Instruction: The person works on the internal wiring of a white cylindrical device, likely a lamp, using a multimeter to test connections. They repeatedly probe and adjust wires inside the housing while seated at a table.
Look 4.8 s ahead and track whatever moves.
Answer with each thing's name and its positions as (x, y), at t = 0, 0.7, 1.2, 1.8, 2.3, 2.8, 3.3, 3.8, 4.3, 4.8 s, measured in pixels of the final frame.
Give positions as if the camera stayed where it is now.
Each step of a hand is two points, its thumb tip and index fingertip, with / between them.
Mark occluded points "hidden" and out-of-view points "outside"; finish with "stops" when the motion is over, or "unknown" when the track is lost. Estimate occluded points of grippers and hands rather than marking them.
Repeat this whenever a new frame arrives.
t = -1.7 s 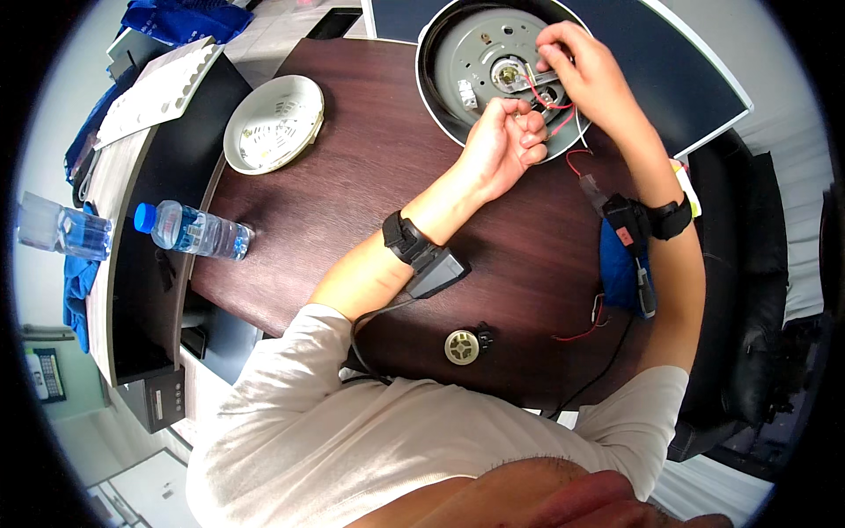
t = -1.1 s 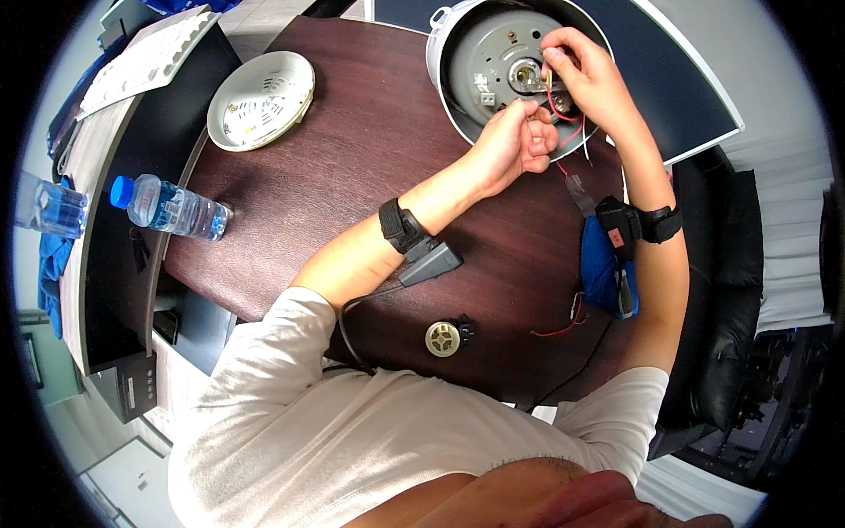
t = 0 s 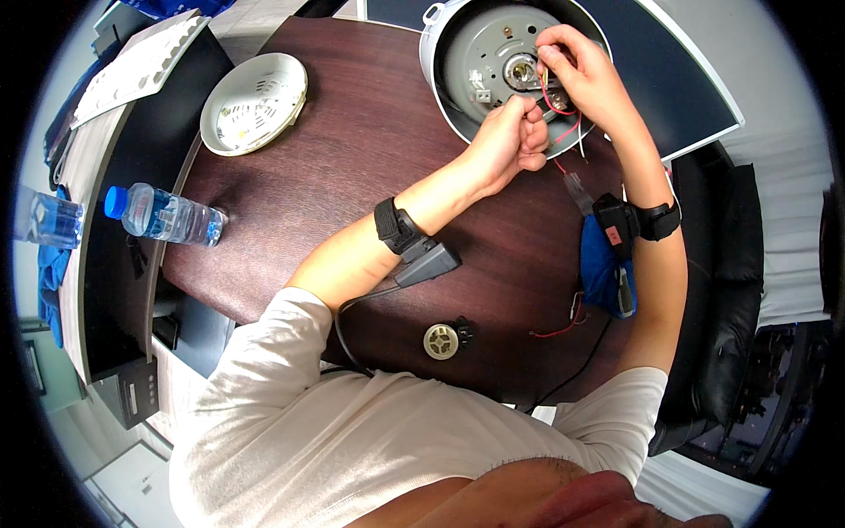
right hand: (539, 49)/(535, 45) (536, 46)/(531, 41) (532, 40)/(528, 34) (529, 39)/(524, 34) (515, 26)/(516, 23) (514, 27)/(518, 23) (515, 28)/(523, 25) (519, 30)/(524, 27) (518, 31)/(526, 28) (519, 30)/(520, 23)

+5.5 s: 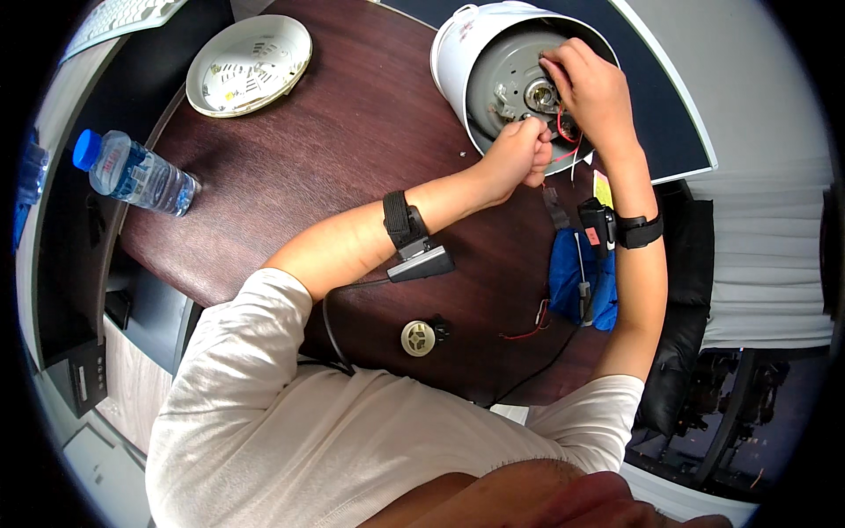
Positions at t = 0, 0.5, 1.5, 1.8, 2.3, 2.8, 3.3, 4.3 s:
right hand: (548, 61)/(554, 57) (553, 61)/(558, 59) (554, 66)/(559, 63) (557, 69)/(562, 65) (558, 67)/(564, 67) (555, 64)/(558, 60) (558, 67)/(563, 62) (557, 73)/(569, 77)

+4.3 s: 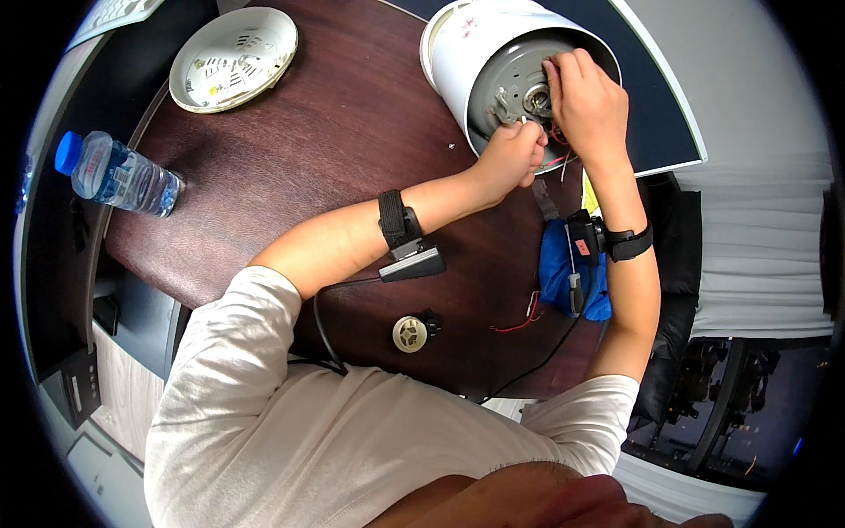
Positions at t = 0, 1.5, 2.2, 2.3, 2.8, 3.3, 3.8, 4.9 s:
right hand: (549, 64)/(562, 68) (554, 71)/(565, 69) (550, 67)/(567, 76) (550, 70)/(567, 74) (589, 72)/(603, 65) (590, 52)/(602, 48) (556, 77)/(562, 67) (551, 75)/(560, 74)

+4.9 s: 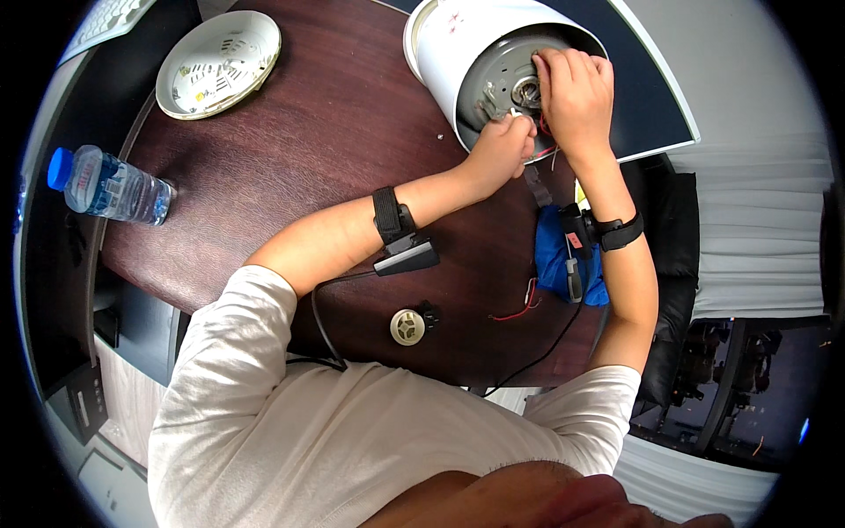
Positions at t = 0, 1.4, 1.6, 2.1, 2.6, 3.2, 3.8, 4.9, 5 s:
white cylindrical cooker housing: (506, 69) (512, 69) (511, 70) (511, 68) (510, 70) (513, 97) (541, 119) (545, 126) (543, 126)
left hand: (527, 121)/(531, 134) (524, 124)/(528, 141) (523, 124)/(529, 141) (522, 120)/(533, 139) (525, 117)/(537, 137) (526, 148)/(524, 167) (530, 163)/(524, 180) (530, 150)/(522, 142) (529, 151)/(516, 146)
right hand: (536, 59)/(544, 58) (580, 47)/(592, 6) (585, 54)/(595, 9) (585, 50)/(592, 6) (583, 43)/outside (598, 70)/(593, 46) (651, 123)/(662, 108) (675, 146)/(692, 136) (668, 139)/(686, 128)

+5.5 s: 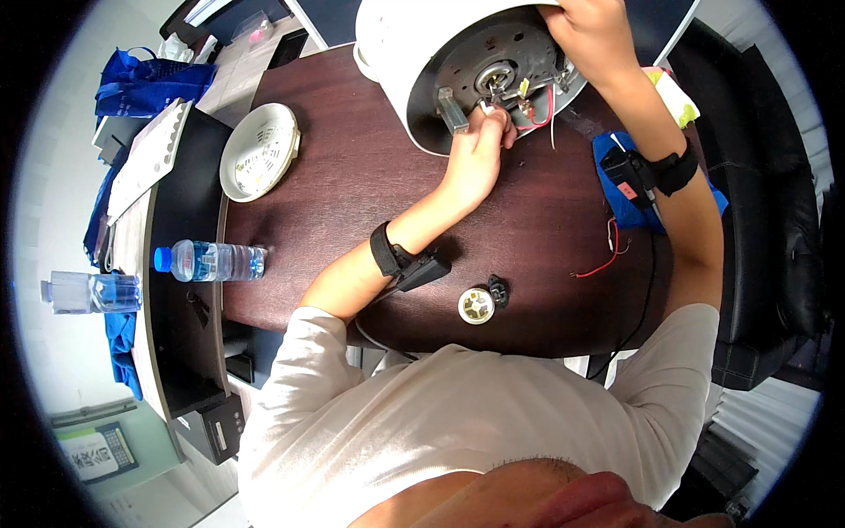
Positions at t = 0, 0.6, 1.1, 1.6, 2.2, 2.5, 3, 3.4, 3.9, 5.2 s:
white cylindrical cooker housing: (473, 63) (438, 51) (417, 49) (410, 48) (410, 49) (411, 50) (415, 52) (419, 67) (418, 53) (412, 50)
left hand: (495, 111)/(502, 133) (469, 92)/(476, 111) (451, 80)/(465, 94) (443, 75)/(458, 87) (442, 74)/(461, 84) (439, 73)/(460, 84) (438, 75)/(459, 85) (435, 76)/(457, 85) (443, 76)/(464, 87) (453, 81)/(474, 95)
right hand: outside outside outside outside outside outside outside (525, 142)/(525, 124) (522, 170)/(527, 161) (400, 34)/(401, 27)

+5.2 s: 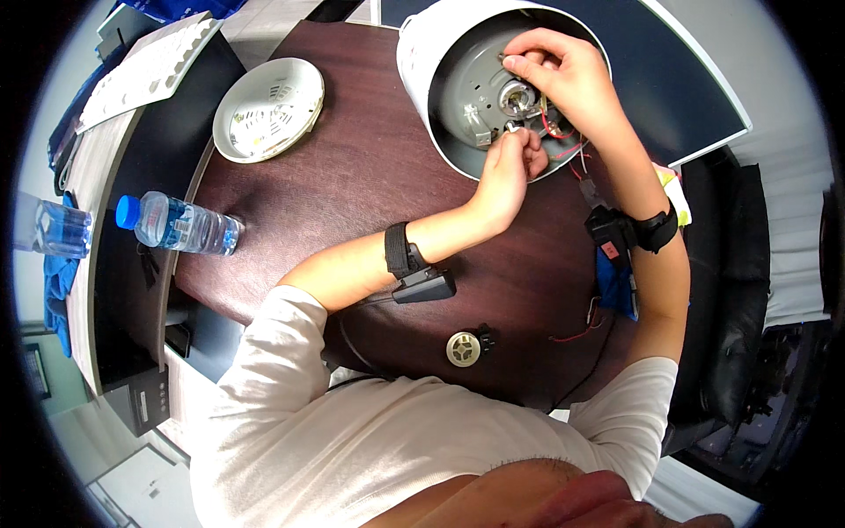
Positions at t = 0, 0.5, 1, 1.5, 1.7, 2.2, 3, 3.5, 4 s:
right hand: (506, 63)/(508, 55) (504, 59)/(507, 53) (510, 61)/(514, 57) (512, 57)/(522, 58) (511, 57)/(520, 58) (518, 62)/(525, 54) (516, 71)/(529, 65) (515, 71)/(533, 66) (521, 81)/(533, 74)

